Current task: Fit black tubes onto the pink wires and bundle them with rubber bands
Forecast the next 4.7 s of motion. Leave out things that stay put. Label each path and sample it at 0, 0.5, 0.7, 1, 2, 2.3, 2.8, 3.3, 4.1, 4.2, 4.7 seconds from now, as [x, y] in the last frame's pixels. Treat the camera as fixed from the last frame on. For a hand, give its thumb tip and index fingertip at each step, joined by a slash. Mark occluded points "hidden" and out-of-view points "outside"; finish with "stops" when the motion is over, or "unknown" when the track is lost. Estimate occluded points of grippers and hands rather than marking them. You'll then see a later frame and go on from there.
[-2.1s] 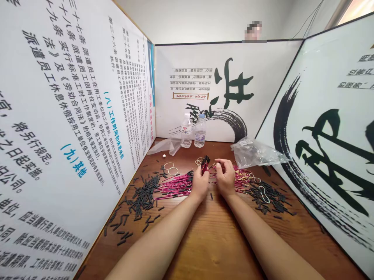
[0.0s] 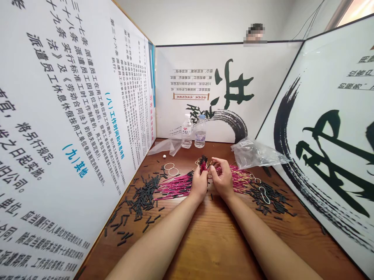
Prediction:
bundle of pink wires with black tubes: [203, 166] [201, 166] [200, 166] [198, 167] [196, 168] [198, 167] [202, 165] [202, 163] [194, 161] [195, 162] [197, 162]
left hand: [209, 170]/[207, 168] [206, 170]/[204, 168] [205, 170]/[204, 169] [202, 167]/[203, 171] [199, 164]/[206, 169] [202, 163]/[209, 168] [208, 164]/[214, 165] [205, 158]/[211, 163] [199, 152]/[204, 157] [200, 152]/[204, 158] [203, 153]/[205, 160]
right hand: [213, 167]/[212, 159] [211, 168]/[211, 168] [207, 171]/[208, 176] [204, 171]/[206, 179] [201, 175]/[196, 166] [202, 174]/[197, 168] [202, 171]/[197, 172] [202, 171]/[197, 165] [199, 174]/[199, 181] [200, 174]/[199, 181] [201, 173]/[197, 179]

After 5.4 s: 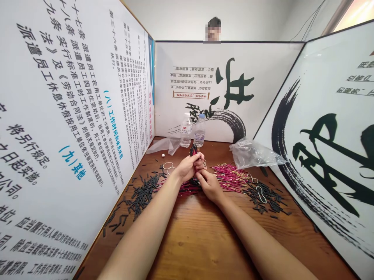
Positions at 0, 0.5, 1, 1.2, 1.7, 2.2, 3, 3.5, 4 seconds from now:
bundle of pink wires with black tubes: [196, 161] [196, 163] [200, 164] [203, 163] [204, 163] [204, 163] [208, 162] stops
left hand: [202, 153]/[203, 159] [203, 157]/[203, 161] [207, 162]/[210, 169] [209, 163]/[213, 167] [203, 162]/[202, 166] [200, 159]/[197, 163] [183, 182]/[183, 184] [181, 185]/[180, 183] [182, 185]/[182, 183]
right hand: [197, 173]/[196, 179] [197, 174]/[195, 177] [199, 171]/[195, 175] [203, 169]/[197, 168] [203, 169]/[198, 168] [203, 169]/[198, 170] [207, 167]/[204, 174] stops

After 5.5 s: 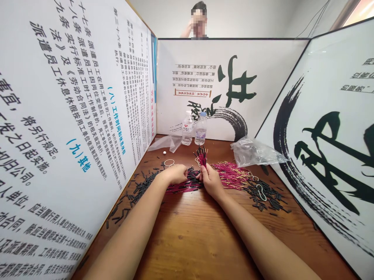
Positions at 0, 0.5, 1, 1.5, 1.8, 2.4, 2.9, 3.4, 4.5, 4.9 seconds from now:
bundle of pink wires with black tubes: [203, 161] [203, 160] [198, 163] [196, 163] [195, 162] [196, 163] [197, 164] [197, 164] [196, 164] [198, 170]
left hand: [184, 180]/[184, 182] [204, 165]/[208, 164] [203, 160]/[208, 164] [204, 159]/[210, 166] [202, 158]/[207, 165] [203, 160]/[209, 165] [204, 160]/[209, 162] [204, 161]/[210, 162] [200, 163]/[200, 164] [204, 169]/[203, 171]
right hand: [201, 166]/[200, 173] [202, 166]/[200, 175] [196, 170]/[197, 180] [197, 171]/[195, 173] [197, 170]/[193, 169] [198, 169]/[196, 166] [199, 168]/[198, 160] [199, 168]/[198, 161] [205, 166]/[205, 162] [206, 165]/[205, 162]

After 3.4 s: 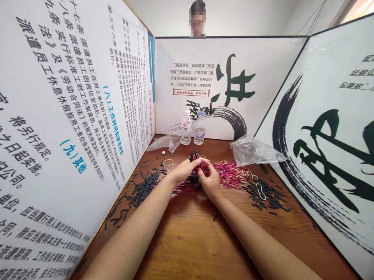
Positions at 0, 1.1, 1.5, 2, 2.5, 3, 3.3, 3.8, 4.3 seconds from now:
bundle of pink wires with black tubes: [196, 163] [194, 164] [197, 170] [198, 171] [196, 170] stops
left hand: [202, 161]/[209, 162] [199, 163]/[199, 164] [203, 168]/[203, 171] [204, 173]/[198, 177] [206, 173]/[199, 174] [205, 172]/[200, 172] [205, 172]/[200, 172] [202, 169]/[197, 172] [202, 169]/[197, 174]
right hand: [198, 168]/[197, 161] [204, 166]/[204, 162] [205, 165]/[204, 162] [206, 165]/[205, 161] [209, 165]/[208, 162] [207, 164]/[207, 161] [207, 163]/[206, 162] [201, 166]/[201, 161] [201, 167]/[201, 162]

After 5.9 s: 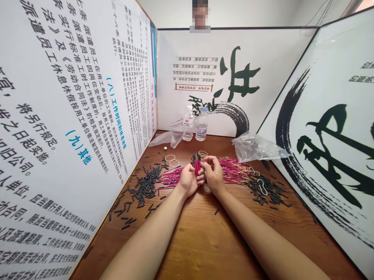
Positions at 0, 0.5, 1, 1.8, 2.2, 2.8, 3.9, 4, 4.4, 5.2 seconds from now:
short black tube: hidden hidden hidden hidden hidden hidden hidden hidden [212, 188] [210, 180]
left hand: [197, 168]/[200, 168] [200, 168]/[200, 170] [199, 166]/[203, 167] [201, 167]/[201, 171] [205, 167]/[203, 169] [206, 163]/[205, 166] [207, 169]/[203, 169] stops
right hand: [204, 162]/[205, 161] [204, 165]/[203, 164] [203, 165]/[200, 158] [206, 163]/[206, 158] [209, 162]/[209, 161] [209, 161]/[210, 161] [209, 162]/[209, 162] [209, 163]/[208, 162] [208, 166]/[206, 164] [212, 186]/[212, 187]

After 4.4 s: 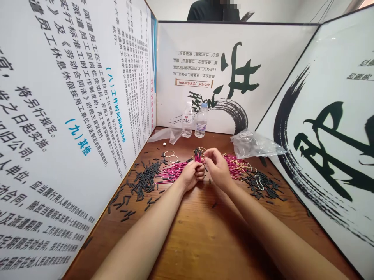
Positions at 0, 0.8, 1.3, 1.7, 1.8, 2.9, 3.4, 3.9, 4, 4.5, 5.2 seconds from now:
short black tube: [210, 182] [209, 175] [207, 171] [206, 168] hidden hidden hidden hidden hidden hidden hidden
short black tube: hidden hidden hidden hidden hidden hidden hidden [263, 174] [263, 174] [225, 161] [205, 161]
right hand: [207, 161]/[205, 159] [211, 181]/[210, 182] [212, 171]/[210, 174] [206, 169]/[204, 169] [208, 170]/[205, 172] [270, 175]/[263, 174] [264, 176]/[261, 175] [265, 174]/[264, 174] [265, 174]/[263, 174] [228, 162]/[226, 162] [208, 161]/[206, 161]

